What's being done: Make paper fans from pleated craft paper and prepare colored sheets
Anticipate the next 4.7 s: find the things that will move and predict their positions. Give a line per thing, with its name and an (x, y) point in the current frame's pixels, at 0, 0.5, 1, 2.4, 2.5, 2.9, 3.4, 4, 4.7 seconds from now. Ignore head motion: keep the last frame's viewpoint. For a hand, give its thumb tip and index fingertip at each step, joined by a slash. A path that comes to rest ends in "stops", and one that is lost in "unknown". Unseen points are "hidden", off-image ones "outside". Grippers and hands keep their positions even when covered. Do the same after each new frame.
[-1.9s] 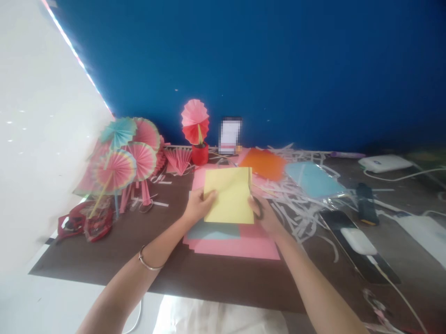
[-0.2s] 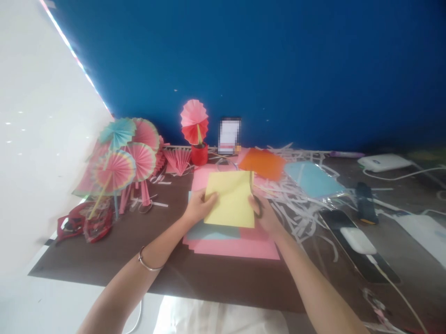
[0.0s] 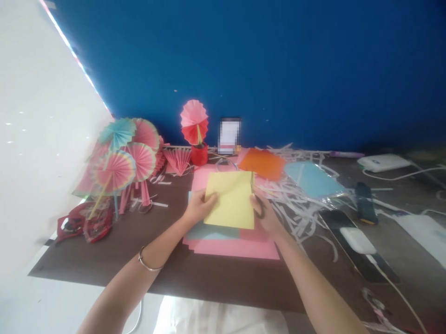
yellow paper sheet: (229, 199) (230, 200) (230, 201) (230, 203) (230, 203) (230, 204) (231, 204) (230, 204) (181, 167)
black-handled scissors: (256, 199) (257, 200) (257, 200) (258, 198) (258, 198) (259, 198) (260, 198) (259, 197) (305, 184)
left hand: (218, 195)/(215, 200) (218, 196)/(215, 201) (218, 196)/(215, 201) (218, 198)/(215, 203) (218, 198)/(215, 203) (218, 198)/(214, 204) (219, 198)/(213, 204) (218, 198)/(214, 203) (191, 181)/(179, 170)
right hand: (249, 195)/(239, 188) (251, 196)/(240, 190) (250, 194)/(239, 187) (251, 193)/(240, 188) (251, 193)/(240, 188) (251, 193)/(242, 193) (253, 193)/(253, 203) (252, 193)/(252, 203) (295, 180)/(293, 177)

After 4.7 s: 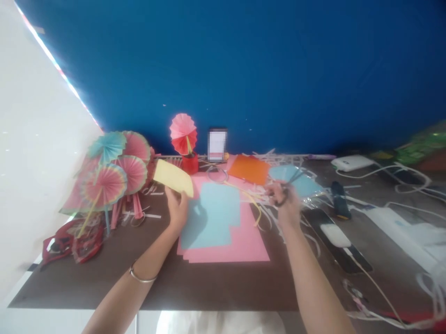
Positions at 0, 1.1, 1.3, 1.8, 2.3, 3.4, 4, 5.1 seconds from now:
yellow paper sheet: (173, 177) (127, 211) stops
white tape roll: (216, 174) (216, 174) (216, 174) (216, 174) (216, 174) (233, 180) (211, 188) (189, 183)
long yellow paper strip: (256, 210) (256, 210) (247, 189) (213, 214) (225, 207) stops
short yellow paper strip: hidden hidden hidden (216, 201) (202, 192) (202, 194) (195, 192) hidden
left hand: (183, 191)/(171, 180) (192, 195)/(196, 193) (204, 195)/(207, 194) (215, 203)/(215, 210) (204, 196)/(203, 195) (206, 197)/(206, 192) (201, 192)/(202, 189) (192, 194)/(194, 192)
right hand: (277, 185)/(276, 182) (248, 183)/(247, 186) (244, 181)/(242, 185) (219, 194)/(219, 199) (260, 190)/(257, 187) (249, 178)/(243, 184) (211, 198)/(213, 196) (194, 192)/(194, 192)

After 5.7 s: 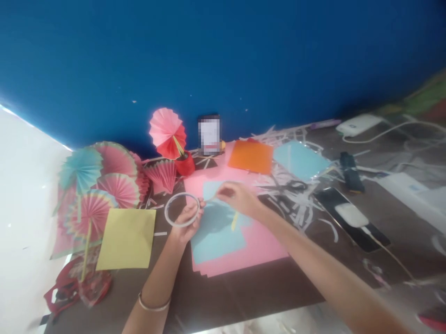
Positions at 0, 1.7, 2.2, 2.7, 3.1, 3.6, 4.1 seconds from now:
white tape roll: (182, 210) (187, 213) (188, 213) (188, 214) (191, 216) (190, 217) (210, 219)
small piece of white tape: (210, 199) (203, 160) (207, 162) stops
left hand: (198, 210)/(199, 200) (204, 212)/(212, 204) (205, 212)/(213, 205) (205, 212)/(214, 205) (208, 215)/(215, 208) (209, 218)/(217, 210) (209, 208)/(209, 200)
right hand: (218, 196)/(218, 197) (207, 160)/(206, 162) (212, 165)/(211, 163) unknown

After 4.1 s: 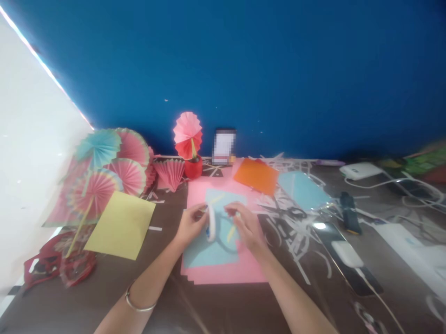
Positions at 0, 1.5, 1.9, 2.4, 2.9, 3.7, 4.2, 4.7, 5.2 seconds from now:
white tape roll: (210, 223) (218, 208) (216, 206) (217, 204) (214, 203) (216, 201) (217, 207) stops
left hand: (211, 212)/(211, 206) (207, 211)/(207, 205) (205, 208)/(203, 202) (207, 208)/(203, 201) (206, 208)/(205, 200) (206, 207)/(205, 200) (206, 208)/(202, 196) (207, 209)/(207, 203) (209, 211)/(209, 204)
right hand: (232, 213)/(224, 210) (228, 208)/(227, 203) (225, 212)/(227, 207) (229, 207)/(231, 205) (221, 215)/(221, 206) (226, 212)/(227, 199) (227, 210)/(229, 212) (228, 211)/(227, 211) (232, 206)/(227, 212)

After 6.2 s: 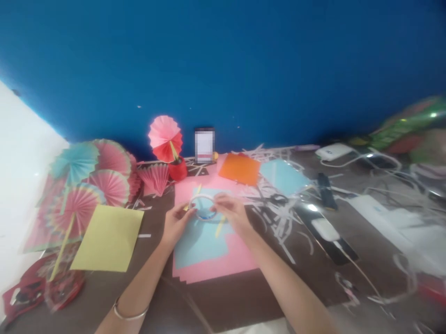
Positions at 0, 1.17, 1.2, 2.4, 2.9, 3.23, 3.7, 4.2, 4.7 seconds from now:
white tape roll: (204, 207) (219, 216) (219, 216) (214, 222) (212, 211) (213, 211) (238, 219) (241, 203) (205, 191)
short yellow paper strip: (187, 208) hidden hidden hidden hidden hidden (209, 202) (205, 200) (201, 204)
left hand: (195, 210)/(193, 203) (214, 208)/(213, 201) (213, 208)/(212, 200) (210, 212)/(209, 205) (210, 210)/(208, 203) (210, 209)/(209, 203) (207, 207)/(209, 201) (207, 204)/(204, 204) (202, 203)/(203, 200)
right hand: (215, 204)/(213, 202) (230, 228)/(231, 223) (230, 227)/(231, 221) (226, 228)/(225, 230) (229, 233)/(222, 232) (219, 227)/(225, 206) (239, 215)/(235, 211) (238, 199)/(231, 201) (213, 197)/(212, 202)

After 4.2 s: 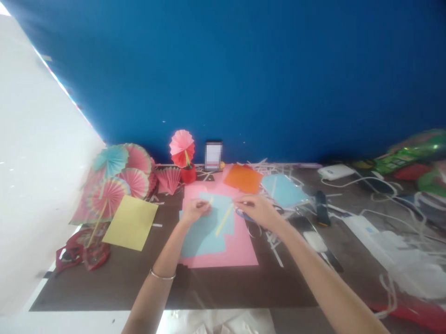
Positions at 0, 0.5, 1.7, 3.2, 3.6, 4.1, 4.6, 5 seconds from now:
white tape roll: (238, 206) (210, 194) (206, 194) (211, 193) hidden hidden hidden hidden
right hand: (236, 203)/(231, 204) (217, 200)/(216, 204) (209, 201)/(210, 202) (214, 197)/(211, 198) (212, 197)/(213, 201) (212, 197)/(214, 202) unknown

